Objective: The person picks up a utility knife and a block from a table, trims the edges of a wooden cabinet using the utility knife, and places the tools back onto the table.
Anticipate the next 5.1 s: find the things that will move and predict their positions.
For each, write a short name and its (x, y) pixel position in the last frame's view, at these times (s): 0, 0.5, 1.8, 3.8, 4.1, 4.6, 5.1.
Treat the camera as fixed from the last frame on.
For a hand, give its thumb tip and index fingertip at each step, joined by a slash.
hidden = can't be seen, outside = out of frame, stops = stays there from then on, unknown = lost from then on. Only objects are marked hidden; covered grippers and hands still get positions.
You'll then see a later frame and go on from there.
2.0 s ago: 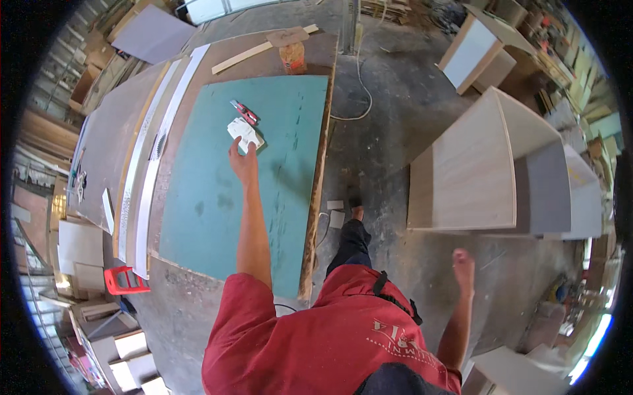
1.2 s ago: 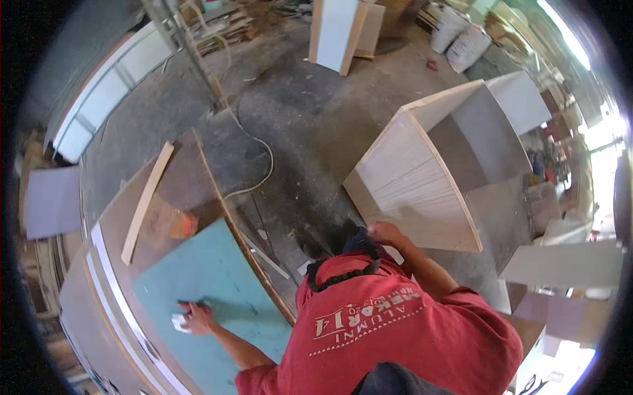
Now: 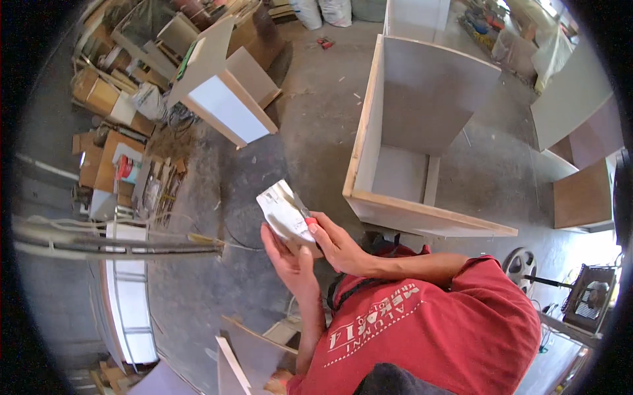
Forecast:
white block with holes: (287, 215) (290, 134) (372, 179) (379, 190) (381, 191) (376, 190) (377, 187)
red utility knife: (309, 219) (313, 136) (275, 225) (318, 156) (326, 160) (322, 162) (328, 165)
left hand: (308, 248)/(266, 227) (283, 134)/(278, 119) (365, 174)/(377, 187) (378, 176)/(379, 191) (383, 177)/(384, 191) (379, 176)/(373, 191) (390, 175)/(383, 185)
right hand: (313, 225)/(306, 220) (314, 150)/(307, 153) (290, 234)/(289, 245) (336, 153)/(341, 166) (345, 157)/(348, 170) (339, 164)/(345, 176) (347, 160)/(351, 173)

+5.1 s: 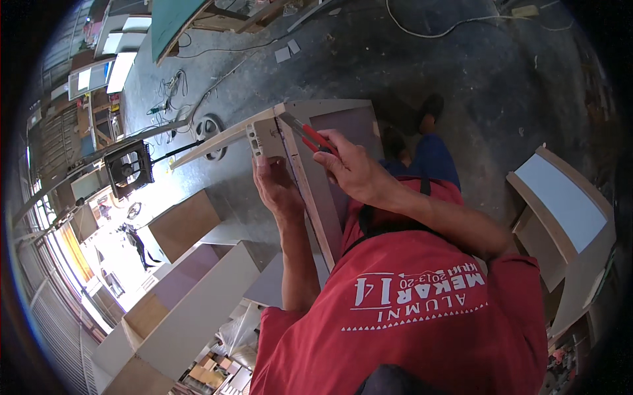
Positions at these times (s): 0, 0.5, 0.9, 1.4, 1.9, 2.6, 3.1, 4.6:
red utility knife: (312, 136) (306, 141) (305, 143) (313, 152) (308, 140) (305, 140) (305, 141) (314, 135)

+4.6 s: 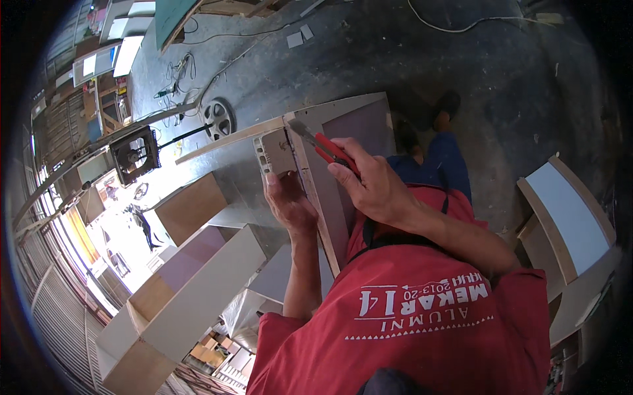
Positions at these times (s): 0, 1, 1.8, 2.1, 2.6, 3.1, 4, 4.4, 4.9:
red utility knife: (326, 148) (322, 158) (325, 168) (331, 161) (320, 154) (319, 157) (323, 157) (320, 155) (318, 155)
right hand: (336, 166)/(335, 146) (331, 180)/(329, 156) (334, 190)/(332, 167) (339, 185)/(337, 165) (330, 172)/(329, 157) (329, 176)/(327, 158) (334, 180)/(334, 163) (329, 174)/(327, 158) (327, 177)/(327, 160)

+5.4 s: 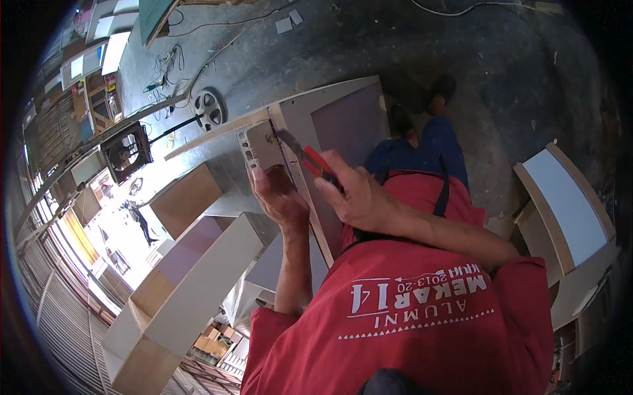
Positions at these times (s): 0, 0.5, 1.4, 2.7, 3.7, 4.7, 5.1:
white block with holes: (261, 147) (264, 146) (264, 145) (271, 162) (273, 162) (261, 154) (258, 158)
red utility knife: (312, 160) (311, 144) (310, 155) (293, 68) (294, 94) (323, 140) (311, 147)
left hand: (251, 174)/(268, 155) (255, 174)/(264, 153) (257, 171)/(265, 150) (275, 176)/(264, 154) (282, 172)/(263, 151) (266, 169)/(267, 153) (264, 178)/(266, 166)
right hand: (322, 183)/(323, 163) (321, 166)/(322, 151) (319, 178)/(320, 159) (290, 100)/(307, 90) (293, 115)/(305, 101) (332, 160)/(335, 153) (321, 165)/(332, 159)

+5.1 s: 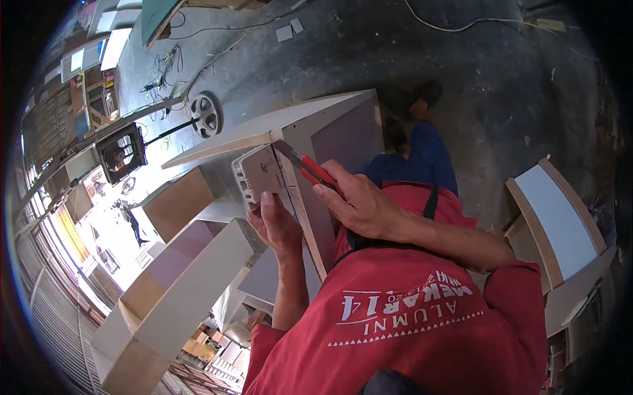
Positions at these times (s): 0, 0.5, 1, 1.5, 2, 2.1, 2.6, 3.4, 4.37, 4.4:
white block with holes: (257, 176) (259, 173) (259, 172) (267, 168) (264, 168) (262, 169) (262, 169) (236, 214) (300, 329) (305, 330)
red utility knife: (311, 169) (308, 174) (321, 194) (316, 167) (312, 168) (311, 169) (308, 173) (308, 116) (364, 201) (369, 207)
left hand: (262, 196)/(264, 184) (247, 205)/(258, 183) (255, 199)/(261, 178) (262, 190)/(269, 165) (256, 194)/(263, 169) (254, 195)/(262, 169) (252, 196)/(260, 172) (237, 243)/(228, 225) (306, 335)/(292, 331) (310, 336)/(296, 332)
right hand: (320, 188)/(330, 182) (313, 197)/(322, 183) (326, 213)/(333, 200) (318, 188)/(323, 187) (316, 188)/(324, 188) (315, 189)/(324, 188) (311, 198)/(318, 181) (294, 152)/(311, 118) (368, 218)/(366, 209) (373, 222)/(371, 215)

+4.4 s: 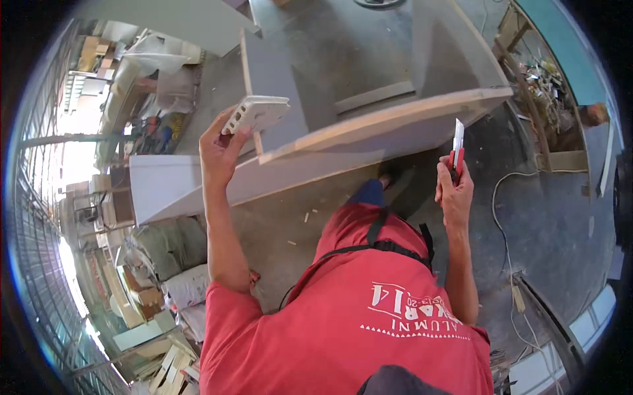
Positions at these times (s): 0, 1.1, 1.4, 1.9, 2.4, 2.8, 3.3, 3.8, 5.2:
white block with holes: (257, 114) (275, 133) (279, 121) (277, 120) (278, 116) (278, 115) stops
red utility knife: (457, 156) (298, 181) (277, 171) (269, 164) (267, 164) (266, 163) (264, 161) (267, 163) (261, 165)
left hand: (251, 124)/(244, 104) (265, 128)/(274, 128) (264, 113)/(276, 116) (256, 111)/(279, 112) (256, 107)/(277, 108) (256, 107)/(277, 103) (258, 110)/(277, 97) (255, 105)/(275, 98) (258, 107)/(276, 93)
right hand: (443, 162)/(443, 159) (282, 185)/(292, 179) (263, 179)/(267, 172) (258, 172)/(263, 167) (257, 172)/(261, 168) (256, 171)/(262, 168) (252, 169)/(258, 169) (254, 172)/(259, 172) (249, 173)/(256, 174)

